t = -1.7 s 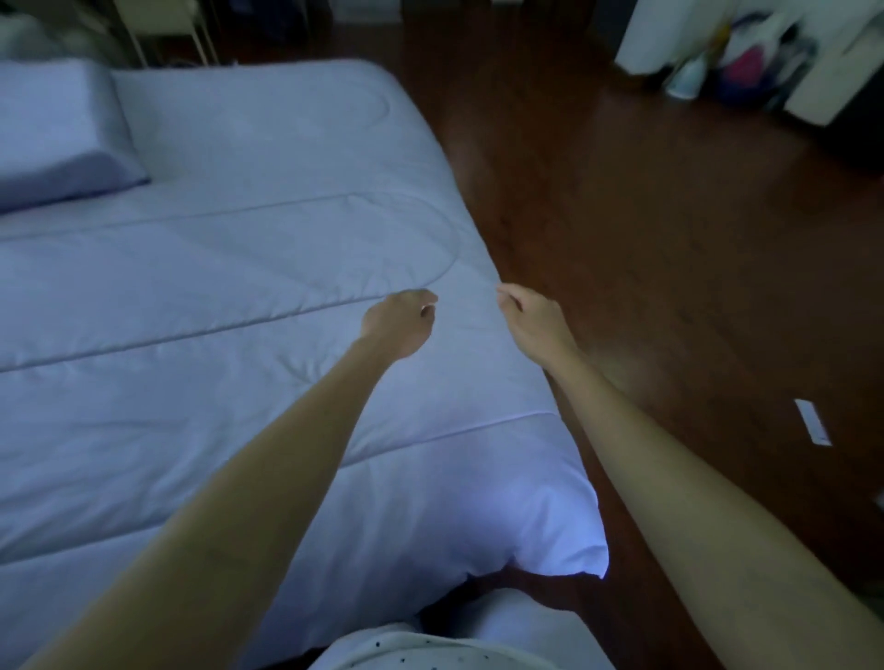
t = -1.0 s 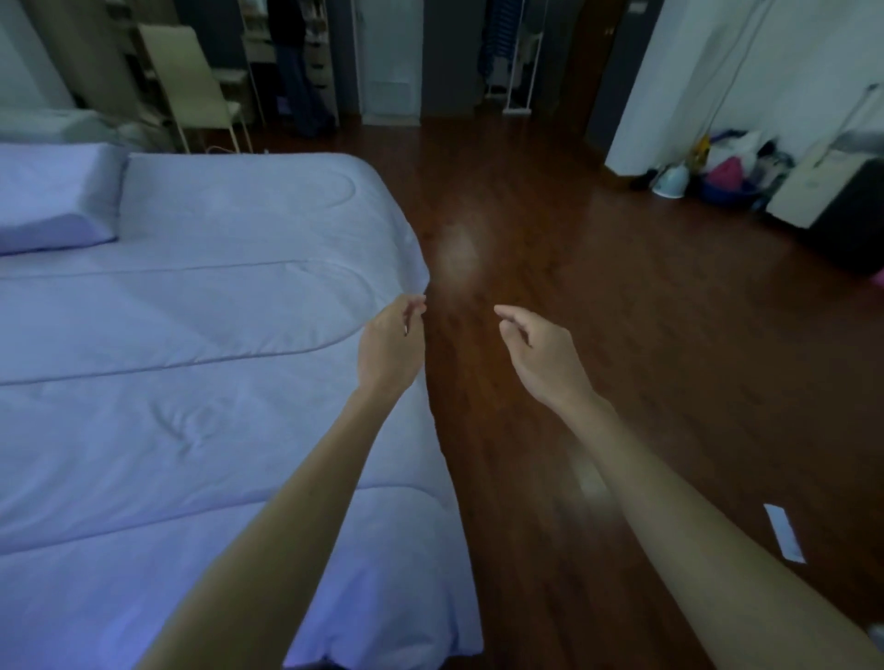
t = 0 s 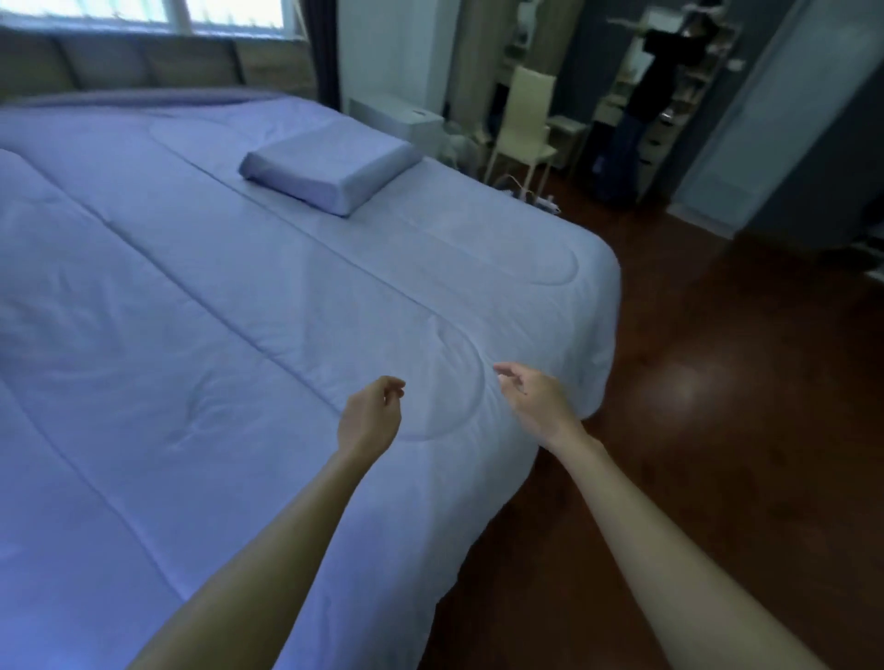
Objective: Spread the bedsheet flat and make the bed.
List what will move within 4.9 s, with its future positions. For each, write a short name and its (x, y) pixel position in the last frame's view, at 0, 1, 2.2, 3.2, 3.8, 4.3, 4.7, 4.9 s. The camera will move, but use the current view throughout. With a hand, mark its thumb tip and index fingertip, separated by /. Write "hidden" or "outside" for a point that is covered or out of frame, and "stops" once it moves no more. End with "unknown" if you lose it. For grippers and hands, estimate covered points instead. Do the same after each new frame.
left hand: (385, 390)/(400, 383) (386, 387)/(365, 384) (297, 520)/(252, 552) (461, 353)/(437, 352) (515, 279)/(502, 272) (449, 306)/(426, 313) (574, 262)/(559, 259) (582, 268)/(566, 267)
right hand: (499, 374)/(490, 364) (393, 359)/(380, 346) (411, 421)/(389, 416) (495, 297)/(483, 288) (550, 260)/(548, 254) (500, 285)/(485, 278) (578, 245)/(570, 239) (596, 239)/(591, 238)

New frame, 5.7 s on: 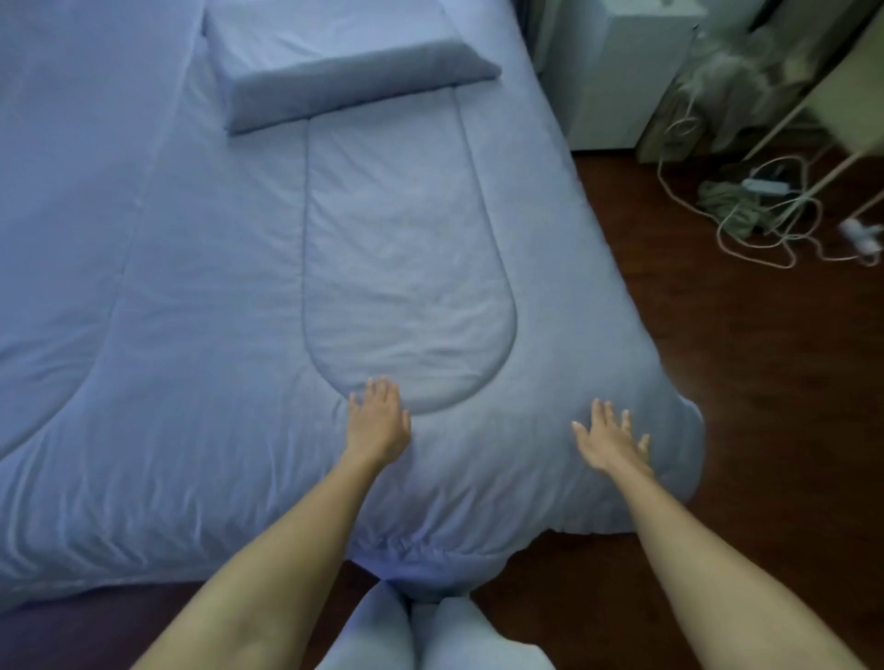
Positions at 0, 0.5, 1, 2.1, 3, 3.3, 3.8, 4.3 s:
left hand: (404, 407)/(386, 376) (545, 250)/(550, 227) (756, 281)/(755, 261) (825, 96)/(810, 87) (604, 144)/(580, 144) (514, 170)/(489, 173) (513, 263)/(491, 270) (534, 197)/(521, 209)
right hand: (579, 420)/(601, 398) (668, 286)/(654, 264) outside/(872, 277) (871, 75)/(840, 69) (630, 108)/(612, 111) (538, 124)/(524, 129) (485, 184)/(468, 189) (513, 138)/(490, 135)

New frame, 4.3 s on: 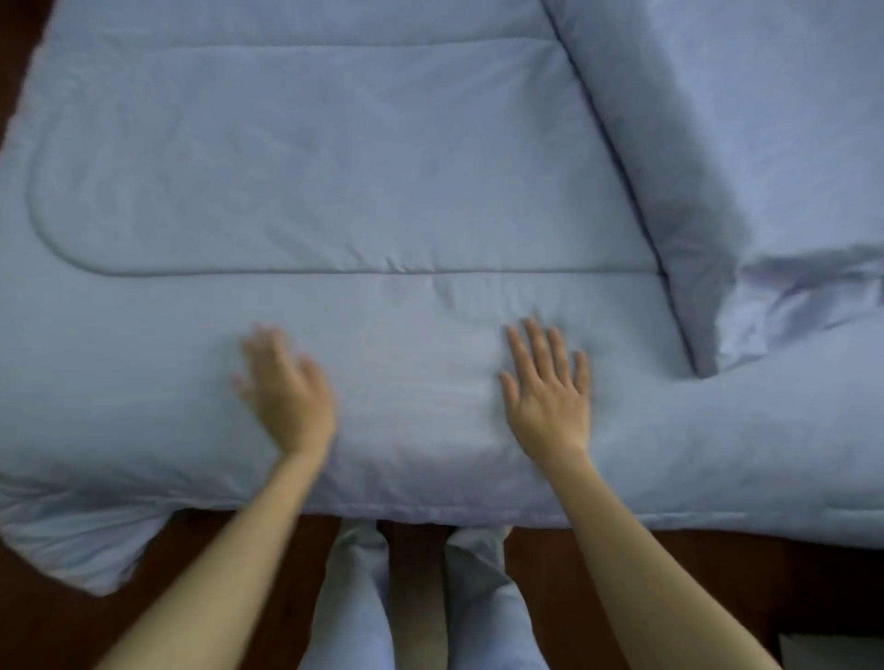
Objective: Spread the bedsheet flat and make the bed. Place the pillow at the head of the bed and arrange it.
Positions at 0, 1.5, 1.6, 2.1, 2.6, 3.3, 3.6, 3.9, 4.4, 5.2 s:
lavender pillow: (760, 152) (760, 152) (760, 152) (760, 152) (760, 152) (760, 152) (760, 152) (760, 152) (760, 152) (804, 221)
left hand: (326, 368)/(303, 337) outside outside outside outside outside outside (868, 431)/(796, 406) (765, 204)/(694, 227) (743, 337)/(722, 369)
right hand: (518, 381)/(530, 337) outside outside outside outside outside outside outside outside outside

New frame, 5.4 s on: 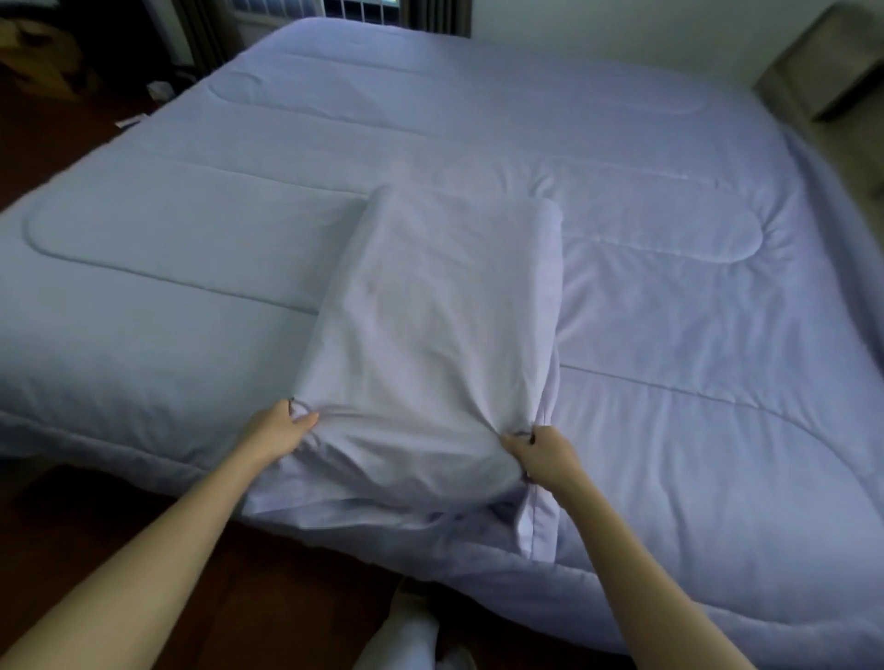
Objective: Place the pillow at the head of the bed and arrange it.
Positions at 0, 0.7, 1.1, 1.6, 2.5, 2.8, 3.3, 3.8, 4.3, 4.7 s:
lavender pillow: (431, 352) (443, 341) (443, 341) (443, 341) (442, 341) (438, 352) (438, 358) (526, 406) (550, 418) (551, 418)
left hand: (312, 412)/(294, 419) (334, 353)/(325, 327) (386, 324)/(384, 302) (397, 236)/(395, 216) (385, 244)/(366, 230) (356, 301)/(330, 311) (351, 339)/(333, 352) (503, 461)/(494, 495) (545, 424)/(544, 457) (444, 284)/(420, 272)
right hand: (504, 433)/(518, 450) (405, 355)/(409, 333) (500, 294)/(512, 274) (407, 309)/(398, 287) (506, 273)/(543, 271) (499, 347)/(531, 358) (511, 391)/(522, 404) (679, 376)/(665, 372) (709, 461)/(754, 494) (702, 448)/(754, 499)

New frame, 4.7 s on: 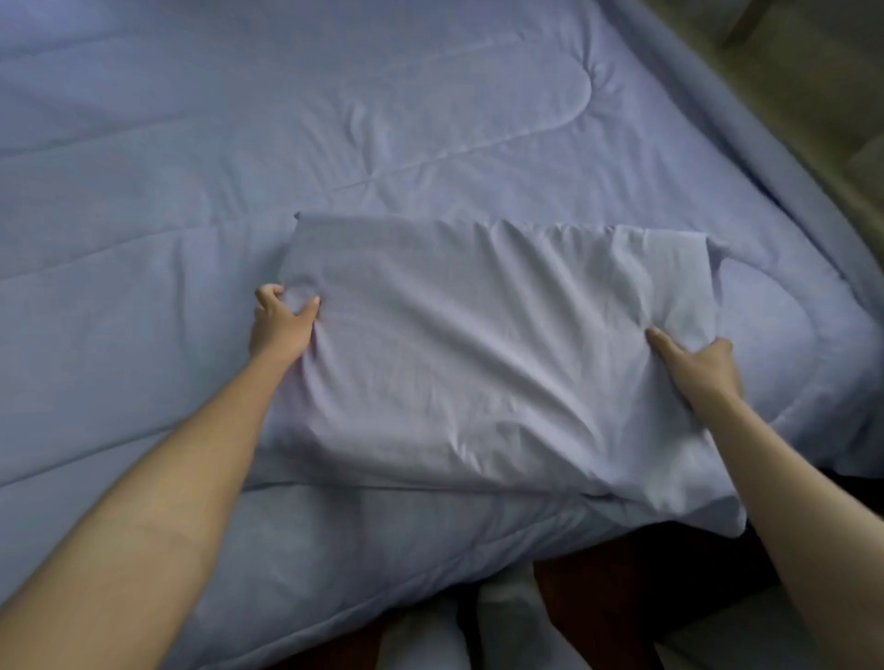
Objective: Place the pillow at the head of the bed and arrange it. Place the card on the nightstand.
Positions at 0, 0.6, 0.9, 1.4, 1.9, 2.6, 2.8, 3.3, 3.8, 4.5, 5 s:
lavender pillow: (497, 359) (538, 273) (760, 132) (799, 225) (814, 224) (793, 164) stops
left hand: (316, 302)/(279, 302) (373, 149)/(356, 177) outside (766, 31)/(725, 40) (836, 208)/(804, 200) outside outside outside outside outside unknown
right hand: (654, 330)/(711, 347) (816, 211)/(827, 255) outside outside outside outside outside outside outside outside unknown

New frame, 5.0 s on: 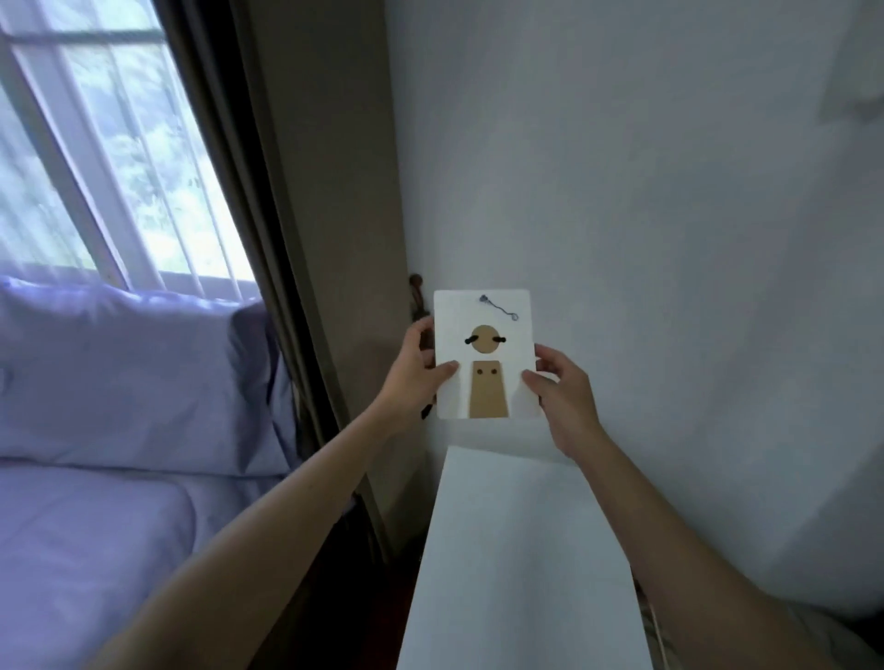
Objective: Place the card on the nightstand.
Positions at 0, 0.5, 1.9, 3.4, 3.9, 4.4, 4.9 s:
white illustrated card: (485, 354) (480, 318) (503, 341) (516, 426) (505, 511) (502, 527) (504, 535)
left hand: (455, 364)/(433, 322) (448, 331)/(427, 268) (488, 398)/(491, 350) (483, 420)/(464, 353) (473, 517)/(462, 461) (469, 541)/(463, 488) (480, 552)/(473, 492)
right hand: (525, 375)/(525, 347) (470, 382)/(488, 312) (515, 311)/(519, 307) (553, 422)/(568, 377) (532, 525)/(542, 481) (532, 561)/(531, 511) (526, 570)/(531, 515)

